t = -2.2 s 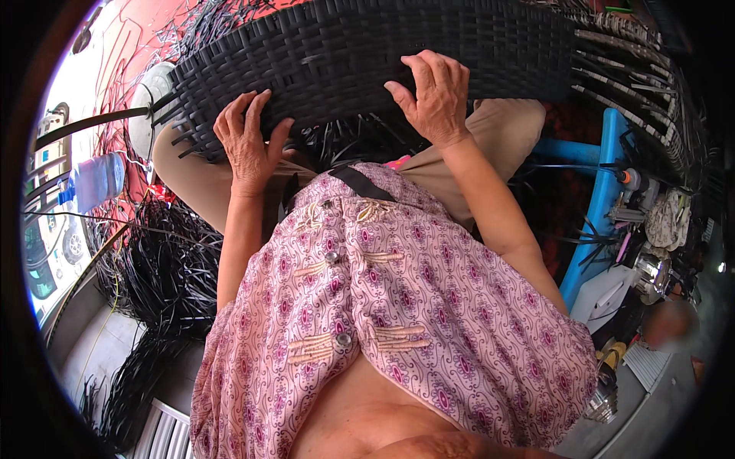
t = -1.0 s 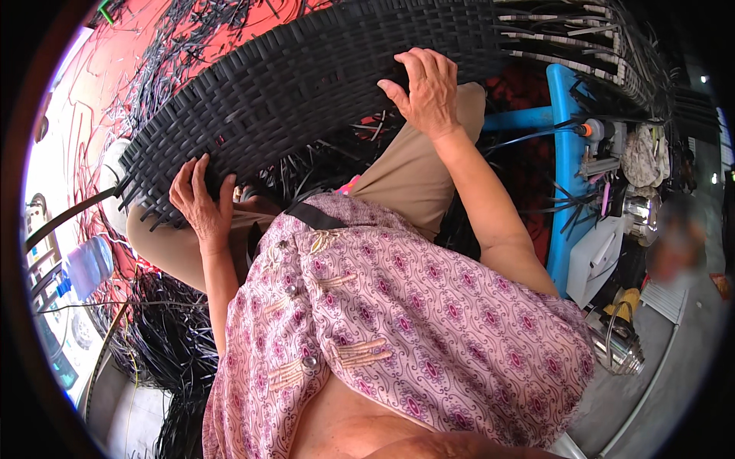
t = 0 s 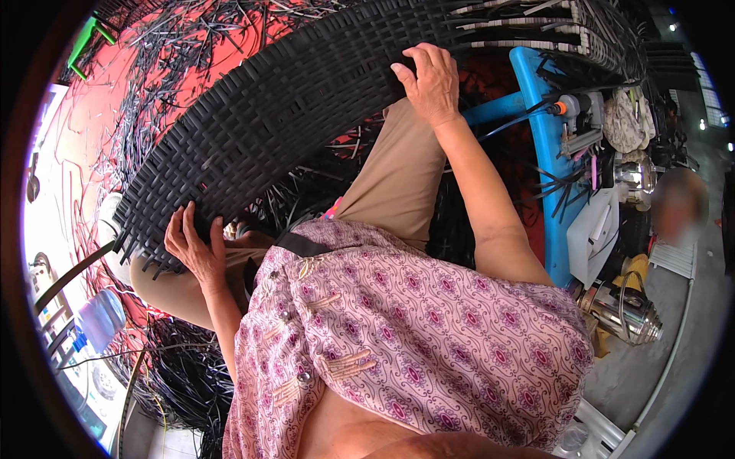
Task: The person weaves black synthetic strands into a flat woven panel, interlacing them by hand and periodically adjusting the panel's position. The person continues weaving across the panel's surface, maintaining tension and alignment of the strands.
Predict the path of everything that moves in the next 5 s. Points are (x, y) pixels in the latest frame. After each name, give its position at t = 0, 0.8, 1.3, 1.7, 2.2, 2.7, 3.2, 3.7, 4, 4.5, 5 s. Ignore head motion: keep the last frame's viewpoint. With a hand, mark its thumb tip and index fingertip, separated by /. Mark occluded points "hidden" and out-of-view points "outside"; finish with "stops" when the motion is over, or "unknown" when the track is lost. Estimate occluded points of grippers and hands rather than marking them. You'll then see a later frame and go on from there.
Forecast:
black woven panel: (273, 106) (275, 102) (272, 109) (271, 107) (267, 114) (248, 133) (262, 123) (269, 105) (226, 103) (212, 158) (236, 147)
left hand: (215, 219)/(189, 203) (216, 220)/(190, 204) (216, 220)/(190, 204) (218, 219)/(191, 204) (218, 218)/(191, 202) (221, 218)/(193, 201) (198, 225)/(180, 213) (138, 220)/(134, 228) (92, 216)/(98, 224) (87, 206)/(71, 229) (307, 150)/(280, 108)
right hand: (391, 67)/(407, 53) (423, 48)/(437, 32) (436, 41)/(445, 37) (451, 39)/(473, 31) (395, 66)/(403, 48) (365, 87)/(376, 60) (451, 32)/(463, 32) (456, 26)/(445, 30) (431, 29)/(403, 32) (376, 118)/(368, 109) (458, 158)/(438, 158)

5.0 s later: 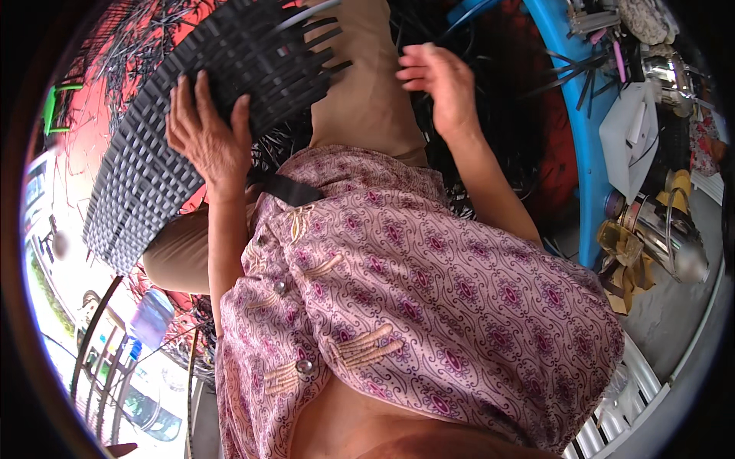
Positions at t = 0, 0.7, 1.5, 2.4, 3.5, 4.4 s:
black woven panel: (184, 120) (173, 137) (171, 140) (171, 140) (194, 125) (194, 125)
black synthetic strand: hidden hidden hidden hidden (266, 154) (293, 134)
left hand: (246, 94)/(203, 71) (237, 120)/(185, 97) (233, 118)/(181, 97) (232, 115)/(182, 93) (194, 142)/(211, 131) (248, 145)/(245, 123)
right hand: (423, 49)/(404, 55) (478, 84)/(481, 83) (476, 92)/(477, 89) (477, 89)/(480, 90) (345, 143)/(332, 134) (255, 119)/(256, 130)

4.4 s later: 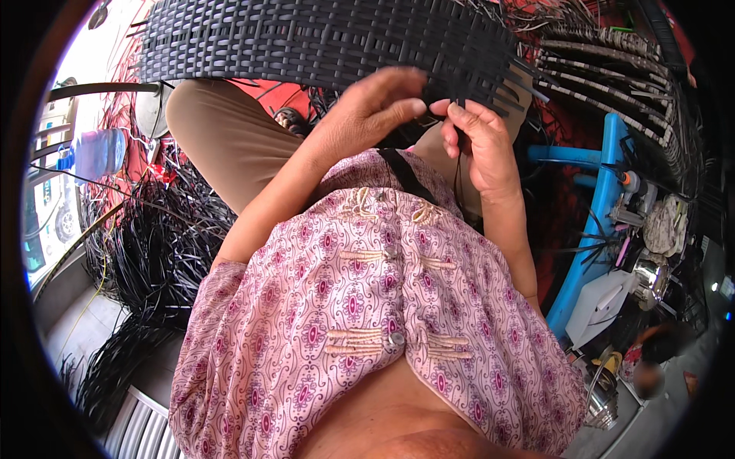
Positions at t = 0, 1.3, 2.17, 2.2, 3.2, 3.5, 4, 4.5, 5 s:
black woven panel: (327, 40) (327, 40) (327, 40) (327, 40) (328, 54) (330, 54) stops
black synthetic strand: (459, 143) (455, 174) (465, 77) (469, 66) (484, 101) (475, 103) (470, 105) stops
left hand: (425, 113)/(430, 95) (436, 130)/(433, 131) (386, 77)/(383, 60) (383, 72)/(379, 53) (378, 76)/(383, 59) (445, 116)/(460, 89) (442, 118)/(457, 91) (442, 118)/(456, 92) (462, 98)/(448, 89)
right hand: (451, 105)/(431, 109) (457, 152)/(430, 157) (542, 72)/(529, 67) (545, 58)/(533, 53) (495, 107)/(494, 104) (485, 112)/(485, 108) (478, 113)/(469, 110) (473, 111)/(466, 108) (472, 109)/(464, 105)

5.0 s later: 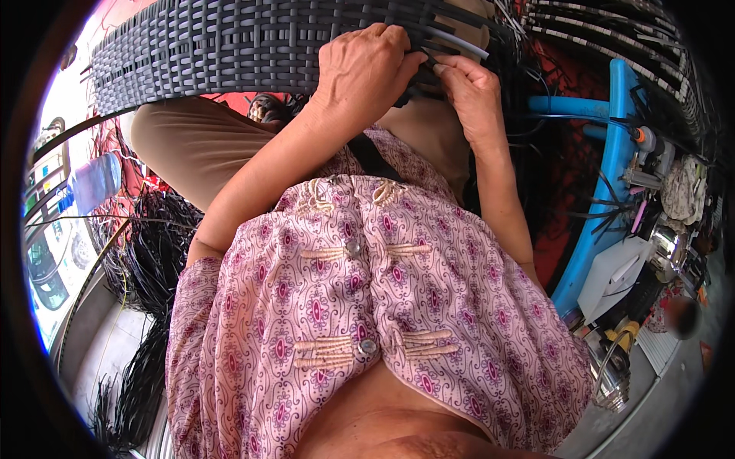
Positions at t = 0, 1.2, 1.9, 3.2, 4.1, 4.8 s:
black woven panel: (264, 46) (262, 45) (262, 43) (256, 38) (239, 39) (255, 32)
black synthetic strand: (430, 60) (416, 33) (412, 10) (373, 42) (325, 36) (343, 38)
left hand: (419, 56)/(400, 48) (339, 35)/(335, 35) (371, 41)/(353, 38) (361, 44)/(356, 38) (295, 42)/(292, 43) (328, 31)/(312, 34)
right hand: (438, 66)/(428, 62) (499, 41)/(506, 34) (398, 23)/(395, 16) (384, 40)/(383, 35) (343, 47)/(348, 24) (350, 41)/(357, 37)

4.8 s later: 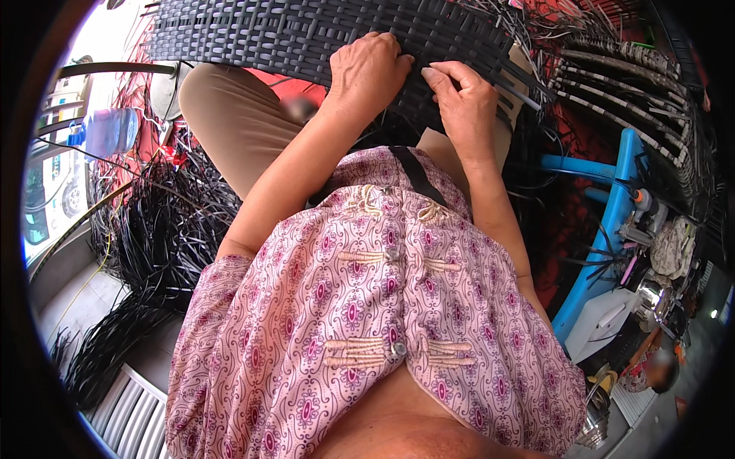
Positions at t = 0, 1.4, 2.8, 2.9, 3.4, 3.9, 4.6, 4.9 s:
black woven panel: (342, 34) (331, 42) (319, 42) stops
black synthetic strand: (418, 67) (403, 59) (381, 41) (368, 36) (377, 29) (387, 44) stops
left hand: (406, 57)/(389, 54) (393, 58)/(385, 50) (339, 31)/(338, 23) (326, 30)/(325, 13) (360, 29)/(362, 15) (374, 42)/(366, 28) (376, 42)/(361, 24) (372, 41)/(363, 22)
right hand: (427, 71)/(432, 70) (414, 59)/(414, 57) (412, 39)/(422, 14) (393, 16)/(397, 4) (377, 38)/(377, 34) (396, 48)/(399, 46) (389, 47)/(395, 49) (389, 46)/(395, 48)

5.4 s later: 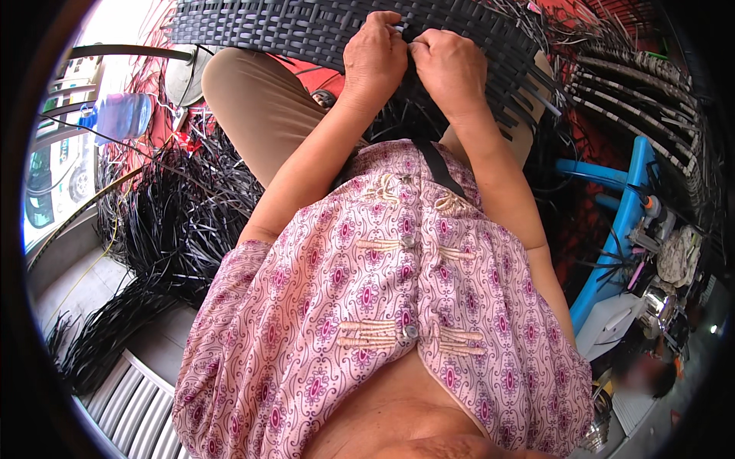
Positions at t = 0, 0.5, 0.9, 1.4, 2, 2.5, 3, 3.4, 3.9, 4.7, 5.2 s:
black woven panel: (354, 30) (348, 29) (347, 29) (346, 29) (347, 28) (342, 25) (333, 22) (333, 22) (343, 22) (328, 22) (318, 24)
black synthetic strand: (408, 37) (406, 33) (407, 41) (404, 43) (405, 41) (405, 37) (347, 13) (398, 36) (389, 27) (377, 31) (374, 32)
left hand: (396, 34)/(392, 18) (399, 36)/(393, 22) (397, 46)/(389, 16) (390, 41)/(385, 16) (399, 34)/(389, 21) (394, 34)/(385, 21) (311, 6)/outside (361, 27)/(354, 11) (370, 27)/(364, 11) (366, 29)/(362, 13) (363, 31)/(356, 14)
right hand: (415, 41)/(424, 48) (416, 40)/(423, 47) (412, 39)/(420, 41) (408, 39)/(418, 41) (408, 42)/(417, 43) (403, 51)/(412, 31) (368, 30)/(373, 7) (406, 13)/(398, 16) (397, 21)/(392, 23) (383, 31)/(392, 35) (384, 30)/(393, 34)

